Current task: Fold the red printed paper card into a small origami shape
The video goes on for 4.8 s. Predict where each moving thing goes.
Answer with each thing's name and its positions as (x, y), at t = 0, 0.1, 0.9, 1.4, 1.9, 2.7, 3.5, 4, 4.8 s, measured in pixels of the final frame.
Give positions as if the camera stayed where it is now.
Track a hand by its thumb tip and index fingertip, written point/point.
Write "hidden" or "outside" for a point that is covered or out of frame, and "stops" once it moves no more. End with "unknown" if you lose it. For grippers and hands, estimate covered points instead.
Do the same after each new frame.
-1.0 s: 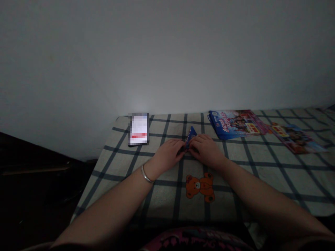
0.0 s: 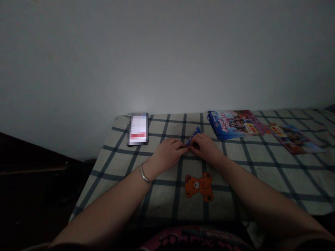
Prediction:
left hand: (182, 153)/(189, 150) (182, 154)/(189, 150) (178, 154)/(182, 152) (180, 154)/(183, 150) (180, 154)/(184, 151) (182, 152)/(184, 141) (183, 152)/(189, 143) (184, 154)/(189, 144) (185, 152)/(188, 136)
right hand: (191, 146)/(191, 146) (191, 146)/(191, 146) (191, 147)/(189, 147) (192, 150)/(187, 150) (198, 146)/(195, 149) (196, 144)/(192, 129) (192, 147)/(191, 130) (193, 144)/(193, 128) (190, 148)/(187, 129)

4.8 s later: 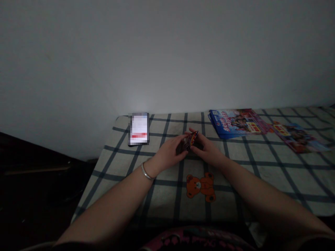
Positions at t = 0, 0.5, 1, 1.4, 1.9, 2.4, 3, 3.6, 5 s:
folded colorful printed paper: (190, 141) (189, 142) (189, 142) (190, 143) (190, 142) (189, 142) (189, 144) (188, 144) (189, 148)
left hand: (186, 152)/(189, 136) (185, 151)/(189, 134) (183, 151)/(189, 135) (186, 152)/(191, 136) (186, 151)/(189, 136) (185, 150)/(188, 134) (184, 151)/(188, 134) (183, 150)/(188, 134) (179, 152)/(192, 145)
right hand: (191, 148)/(188, 128) (190, 147)/(187, 129) (190, 148)/(187, 130) (191, 148)/(184, 141) (191, 149)/(183, 144) (192, 147)/(185, 142) (195, 144)/(187, 141) (193, 144)/(187, 141) (197, 143)/(191, 141)

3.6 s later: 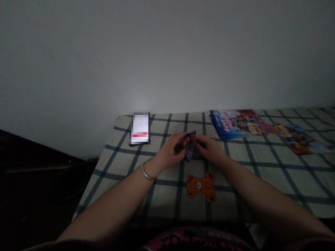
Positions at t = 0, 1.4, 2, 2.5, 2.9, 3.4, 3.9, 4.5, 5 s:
left hand: (184, 150)/(189, 134) (180, 152)/(192, 146) (181, 153)/(193, 148) (182, 155)/(193, 150) (182, 155)/(192, 150) (182, 153)/(189, 145) (185, 153)/(189, 145) (184, 152)/(185, 148) (183, 151)/(185, 145)
right hand: (194, 144)/(187, 141) (198, 144)/(192, 141) (199, 144)/(192, 141) (199, 144)/(191, 141) (198, 144)/(192, 140) (198, 145)/(190, 140) (198, 144)/(191, 141) (199, 143)/(194, 142) (199, 144)/(196, 143)

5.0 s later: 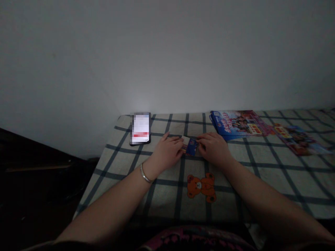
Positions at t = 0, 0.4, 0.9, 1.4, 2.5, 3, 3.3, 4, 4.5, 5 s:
right hand: (200, 144)/(196, 143) (199, 144)/(196, 143) (198, 147)/(195, 143) (195, 151)/(194, 148) (196, 149)/(190, 148) (195, 151)/(193, 151) (195, 149)/(193, 151) (197, 146)/(197, 148) (197, 145)/(195, 144) (195, 146)/(195, 146)

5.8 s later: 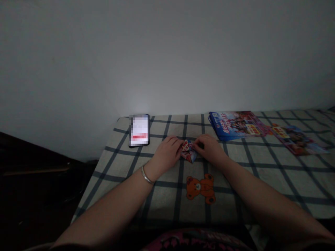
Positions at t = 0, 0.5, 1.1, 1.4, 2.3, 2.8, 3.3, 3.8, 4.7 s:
left hand: (182, 149)/(185, 143) (183, 154)/(185, 143) (182, 153)/(186, 137) (182, 151)/(185, 140) (184, 149)/(186, 138) (184, 147)/(186, 138) (187, 149)/(188, 147) (187, 149)/(188, 148) (183, 148)/(182, 149)
right hand: (193, 145)/(195, 147) (192, 148)/(192, 150) (193, 150)/(191, 151) (190, 151)/(190, 152) (190, 150)/(192, 150) (191, 149)/(189, 145) (190, 150)/(190, 148) (191, 148)/(192, 150) (197, 142)/(200, 143)

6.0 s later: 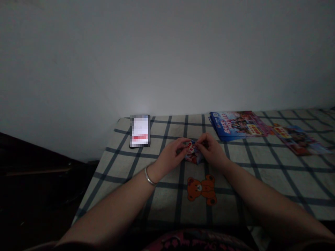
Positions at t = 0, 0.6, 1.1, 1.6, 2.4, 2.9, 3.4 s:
folded colorful printed paper: (192, 151) (189, 158) (185, 158) (187, 156) (190, 153) stops
left hand: (188, 150)/(190, 141) (185, 147)/(185, 147) (181, 146)/(181, 145) (183, 148)/(184, 148) (186, 156)/(191, 148) stops
right hand: (196, 145)/(199, 145) (192, 150)/(191, 151) (189, 154)/(186, 153) (190, 153)/(188, 151) (193, 148)/(190, 146) (193, 148)/(190, 146) (193, 150)/(190, 149)

